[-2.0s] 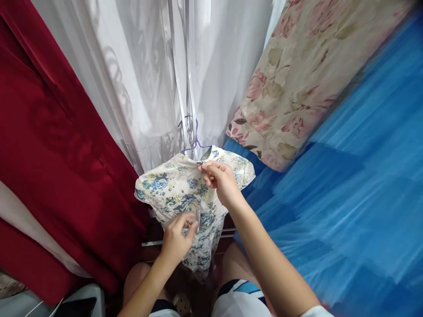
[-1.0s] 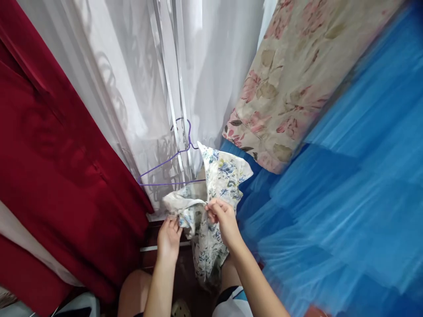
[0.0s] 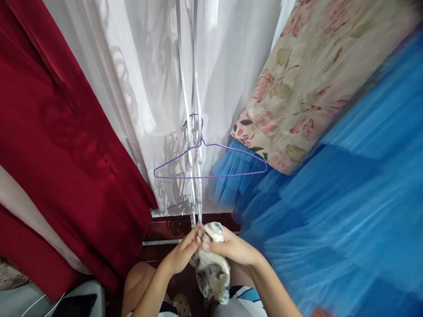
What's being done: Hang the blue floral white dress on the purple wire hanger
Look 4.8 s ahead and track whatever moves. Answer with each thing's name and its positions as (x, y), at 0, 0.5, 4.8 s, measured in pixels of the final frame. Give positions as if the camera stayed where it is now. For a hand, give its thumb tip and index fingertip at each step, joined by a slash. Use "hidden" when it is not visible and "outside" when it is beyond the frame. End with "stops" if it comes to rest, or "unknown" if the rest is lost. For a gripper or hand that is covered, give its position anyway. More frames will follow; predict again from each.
white dress with blue flowers: (213, 262) (194, 242) (178, 213)
left hand: (202, 241)/(208, 234) (155, 210)/(152, 207) (174, 248)/(175, 240)
right hand: (204, 246)/(202, 243) (222, 203)/(215, 187) (191, 211)/(191, 222)

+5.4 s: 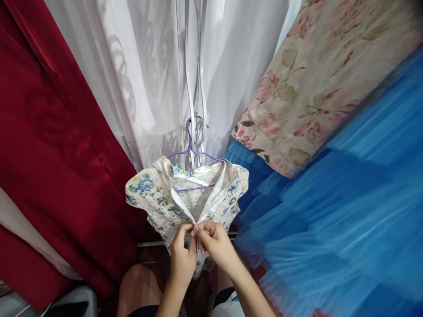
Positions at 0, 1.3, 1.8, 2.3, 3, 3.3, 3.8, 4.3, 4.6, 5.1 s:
white dress with blue flowers: (188, 210) (182, 222) (202, 224) (193, 241) (231, 278) (228, 259) (200, 240) (194, 222) (192, 211) (193, 204)
left hand: (196, 233)/(197, 231) (139, 165)/(141, 164) (142, 222)/(145, 210) (150, 230)/(153, 226) (211, 303)/(211, 288) (188, 259)/(185, 260) (166, 245)/(163, 251) (140, 201)/(143, 195) (140, 169)/(143, 163) (142, 164)/(150, 158)
right hand: (192, 228)/(192, 239) (189, 209)/(191, 219) (208, 228)/(208, 239) (202, 238)/(203, 240) (243, 266)/(240, 273) (270, 209)/(274, 209) (222, 173)/(220, 174) (214, 172)/(210, 180) (221, 174)/(218, 180) (222, 174)/(217, 178)

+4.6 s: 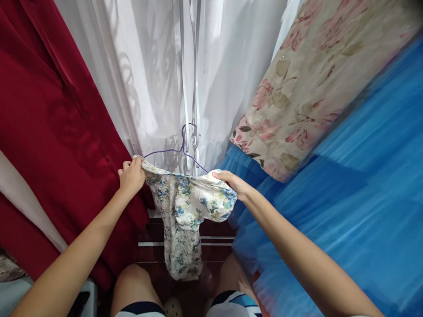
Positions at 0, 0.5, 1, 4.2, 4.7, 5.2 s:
white dress with blue flowers: (186, 210) (187, 203) (194, 214) hidden (183, 214) (179, 218)
purple wire hanger: (180, 157) (180, 157) (180, 157) hidden (200, 159) (200, 159)
left hand: (141, 169)/(145, 164) (143, 165)/(151, 160) (144, 171)/(143, 176) unknown
right hand: (213, 176)/(210, 182) (214, 176)/(210, 180) (245, 177)/(233, 183) (215, 249)/(207, 255) (198, 211)/(199, 221) (195, 216)/(197, 225)

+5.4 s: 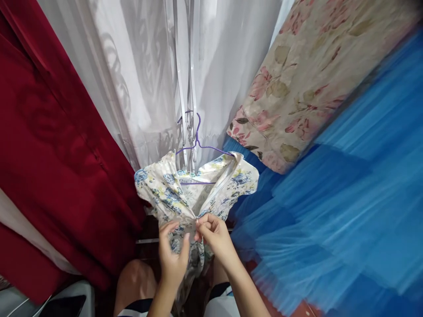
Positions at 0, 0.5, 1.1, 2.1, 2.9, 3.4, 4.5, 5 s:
white dress with blue flowers: (193, 207) (199, 195) (186, 206) (197, 205) (210, 207) (218, 208) (210, 248) (220, 256)
left hand: (181, 235)/(173, 226) (196, 221)/(192, 213) (203, 234)/(204, 241) (201, 166)/(201, 171) (156, 198)/(155, 199) (202, 205)/(202, 206) (203, 274)/(205, 245) (198, 296)/(203, 275)
right hand: (195, 222)/(198, 227) (194, 219)/(196, 226) (202, 163)/(204, 170) (203, 166)/(206, 170) (204, 217)/(208, 222) (219, 225)/(221, 230) (207, 229)/(204, 232) (224, 230)/(217, 233)

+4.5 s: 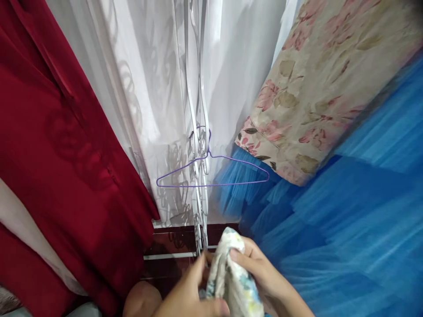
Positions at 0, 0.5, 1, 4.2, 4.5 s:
white dress with blue flowers: (231, 275) (244, 284) (230, 295) hidden hidden
left hand: (228, 307)/(224, 269) outside/(224, 306) (162, 285)/(155, 284) unknown
right hand: (228, 252)/(222, 255) (247, 254)/(238, 256) (277, 287)/(274, 282) unknown

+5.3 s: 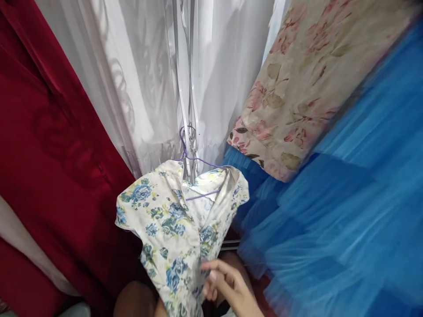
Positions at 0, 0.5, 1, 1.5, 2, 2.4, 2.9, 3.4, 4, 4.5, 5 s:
white dress with blue flowers: hidden (177, 227) (193, 217) (187, 214) (185, 229) (183, 218) (199, 231) (217, 290) (201, 229) (191, 216) (189, 224)
right hand: (210, 272)/(201, 271) (194, 235)/(199, 246) (200, 244)/(201, 248) (201, 175)/(201, 180) (196, 188)/(198, 195) (191, 202)/(197, 211) (191, 238)/(190, 229) (230, 233)/(225, 236) (218, 169)/(218, 173) (218, 180)/(213, 181) (238, 186)/(235, 195)

